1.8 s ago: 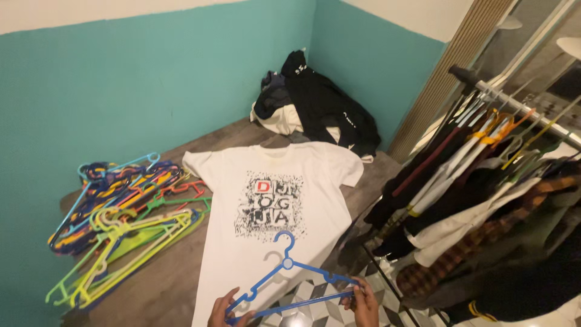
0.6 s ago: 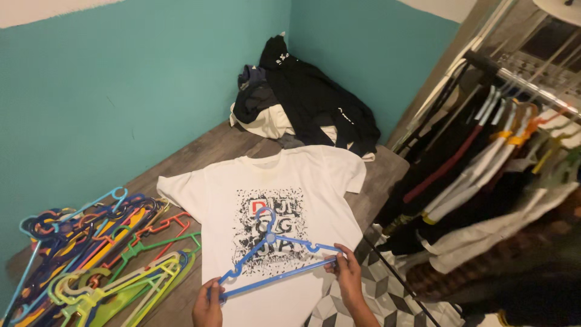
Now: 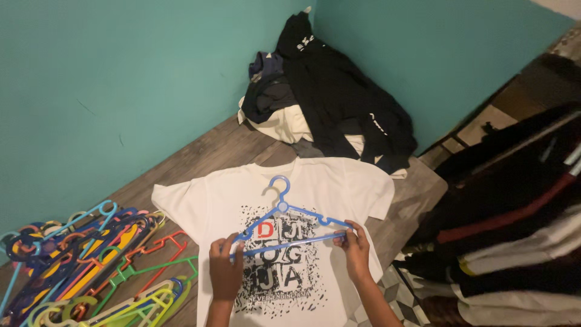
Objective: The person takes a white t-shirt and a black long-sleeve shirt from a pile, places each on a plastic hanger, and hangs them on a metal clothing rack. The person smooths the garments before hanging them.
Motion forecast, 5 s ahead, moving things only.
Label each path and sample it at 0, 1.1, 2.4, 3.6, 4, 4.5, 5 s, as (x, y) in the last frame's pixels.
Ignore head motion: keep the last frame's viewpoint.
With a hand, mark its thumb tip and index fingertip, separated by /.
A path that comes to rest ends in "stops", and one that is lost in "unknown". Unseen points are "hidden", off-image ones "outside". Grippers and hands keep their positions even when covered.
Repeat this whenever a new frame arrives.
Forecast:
blue plastic hanger: (285, 219) (264, 147) (267, 137) (300, 139) (292, 141) (293, 139) (305, 130)
white printed t-shirt: (281, 250) (281, 250) (294, 217) (303, 195) (302, 183) stops
left hand: (240, 244)/(235, 234) (249, 175)/(232, 153) (249, 167)/(232, 145) (289, 168)/(272, 149) (290, 164)/(273, 145) (283, 163)/(267, 144) (281, 155)/(258, 143)
right hand: (349, 229)/(345, 223) (322, 152)/(316, 150) (315, 149)/(313, 143) (308, 144)/(307, 136) (294, 140)/(289, 134) (294, 142)/(285, 136) (312, 128)/(302, 119)

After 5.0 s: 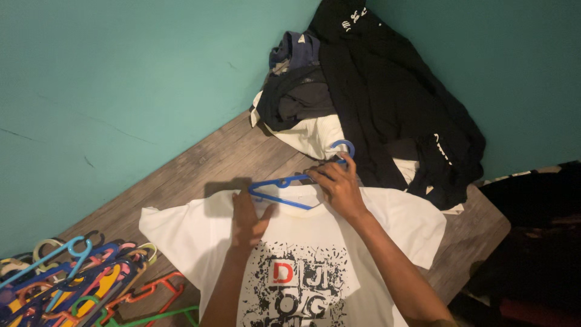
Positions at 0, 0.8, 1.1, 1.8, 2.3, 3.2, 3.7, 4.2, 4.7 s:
blue plastic hanger: (310, 180) (306, 177) (309, 176) (310, 177) (306, 180) (286, 160) (283, 166) (283, 168) (279, 175)
left hand: (276, 205)/(246, 185) (267, 193)/(256, 198) (252, 193)/(252, 191) (247, 190)/(246, 189) (244, 187)/(244, 189) (256, 186)/(247, 186) (258, 203)/(241, 183) (270, 206)/(242, 184) (268, 207)/(245, 184)
right hand: (320, 183)/(308, 172) (322, 181)/(307, 172) (323, 180)/(309, 170) (327, 183)/(311, 172) (320, 189)/(304, 179) (273, 181)/(263, 175) (277, 180)/(272, 169) (281, 182)/(278, 168) (314, 181)/(313, 178)

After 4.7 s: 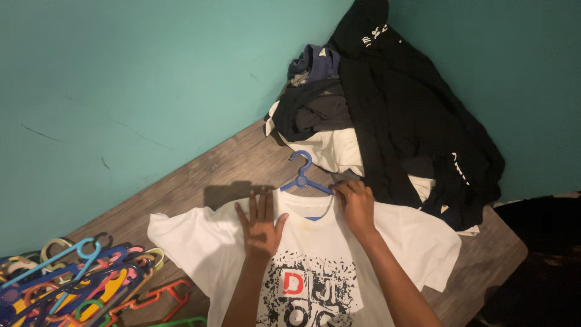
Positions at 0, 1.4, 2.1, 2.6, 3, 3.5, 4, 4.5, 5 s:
blue plastic hanger: (301, 183) (304, 179) (304, 179) (304, 179) (302, 184) (310, 195) (330, 239) outside outside
white printed t-shirt: (307, 265) (306, 263) (307, 263) (307, 263) (306, 271) (304, 290) outside outside outside
left hand: (287, 213)/(267, 189) (215, 200)/(207, 201) (286, 213)/(273, 187) (286, 223)/(267, 200) (287, 256)/(270, 231) (285, 269)/(265, 241) (271, 273)/(246, 238) outside outside
right hand: (336, 192)/(335, 189) (334, 207)/(344, 187) (335, 207)/(343, 186) (333, 207)/(344, 185) (333, 206)/(340, 194) (344, 215)/(354, 209) (371, 268)/(384, 260) outside outside

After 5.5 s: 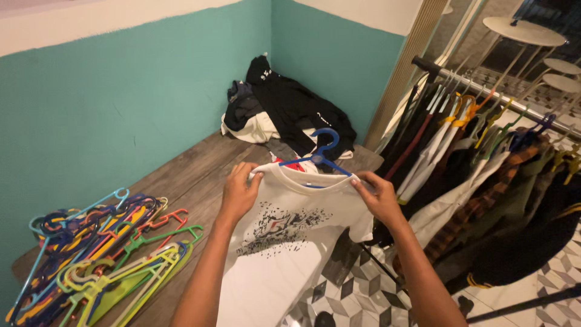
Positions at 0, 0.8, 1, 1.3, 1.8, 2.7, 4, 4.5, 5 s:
blue plastic hanger: (317, 161) (392, 194) (413, 209) (453, 241) (502, 261) (483, 260) (409, 247) (418, 265) (424, 274)
white printed t-shirt: (286, 236) (353, 277) (376, 298) outside outside outside outside outside outside
left hand: (261, 175)/(258, 170) (326, 200)/(322, 195) (342, 214)/(337, 209) (373, 237)/(365, 229) (380, 259)/(368, 238) (352, 252)/(355, 237) (372, 263)/(376, 255) (377, 270)/(386, 264) (374, 271)/(382, 269)
right hand: (354, 182)/(354, 178) (429, 225)/(427, 219) (453, 240)/(449, 233) (481, 266)/(476, 257) (533, 283)/(523, 275) (516, 281)/(507, 276) (531, 282)/(516, 280) (515, 281)/(503, 279) (470, 311)/(464, 291)

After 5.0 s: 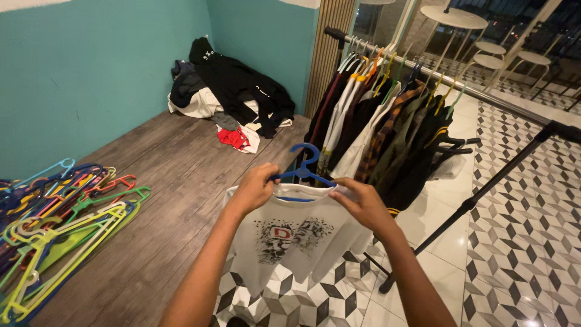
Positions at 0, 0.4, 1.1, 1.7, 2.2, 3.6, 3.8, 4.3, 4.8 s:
blue plastic hanger: (302, 174) (323, 165) (324, 168) (322, 172) (309, 165) (298, 174) (302, 177) (314, 179) (324, 173)
white printed t-shirt: (295, 238) (306, 229) (303, 237) (308, 235) (307, 231) (311, 241) (309, 241) (306, 244) (310, 234)
left hand: (269, 181)/(275, 178) (256, 185)/(258, 174) (273, 176)/(273, 171) (287, 178)/(286, 173) (283, 176)/(282, 170) (282, 179)/(280, 181) (286, 180)/(283, 182) (295, 184)/(294, 177) (252, 192)/(249, 181)
right hand: (333, 194)/(334, 184) (352, 183)/(352, 179) (352, 186)/(351, 184) (351, 189)/(349, 189) (368, 187)/(367, 186) (385, 197)/(382, 198) (379, 196)/(372, 197) (344, 195)/(340, 197) (354, 189)/(350, 190)

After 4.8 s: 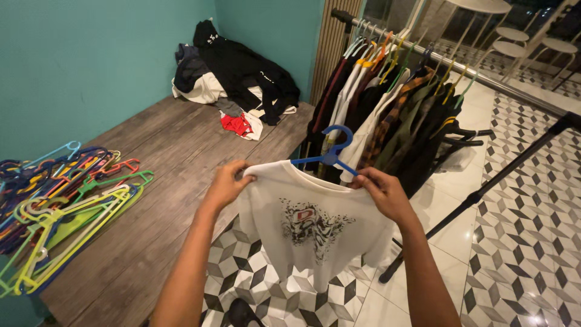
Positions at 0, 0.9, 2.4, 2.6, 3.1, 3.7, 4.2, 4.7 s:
blue plastic hanger: (330, 161) (361, 154) (372, 198) (365, 207) (374, 220) (424, 231) (446, 235) (457, 216)
white printed t-shirt: (313, 223) (316, 212) (342, 227) (347, 225) (362, 244) (385, 246) (402, 266) (422, 246)
left hand: (255, 179)/(252, 168) (237, 161)/(237, 155) (358, 266)/(356, 241) (346, 258)/(347, 232) (339, 261)/(344, 245) (378, 284)/(386, 263) (410, 292)/(414, 270) (437, 290)/(437, 262)
right hand: (360, 178)/(356, 179) (388, 178)/(381, 179) (367, 233)/(364, 227) (353, 229)/(355, 223) (349, 239)/(361, 232) (399, 253)/(409, 246) (428, 258)/(432, 250) (447, 246)/(445, 235)

